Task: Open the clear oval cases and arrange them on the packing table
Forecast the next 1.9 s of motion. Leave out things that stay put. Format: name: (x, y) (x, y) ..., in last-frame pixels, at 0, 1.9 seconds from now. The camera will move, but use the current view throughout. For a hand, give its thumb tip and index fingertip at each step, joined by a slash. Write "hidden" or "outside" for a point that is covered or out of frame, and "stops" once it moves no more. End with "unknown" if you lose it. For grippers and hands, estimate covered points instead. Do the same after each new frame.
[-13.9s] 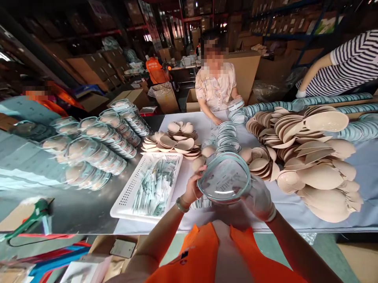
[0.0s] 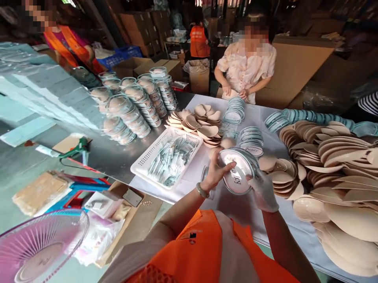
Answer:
left hand: (236, 162)/(226, 148) (228, 160)/(228, 165)
right hand: (245, 174)/(244, 168) (257, 180)/(253, 176)

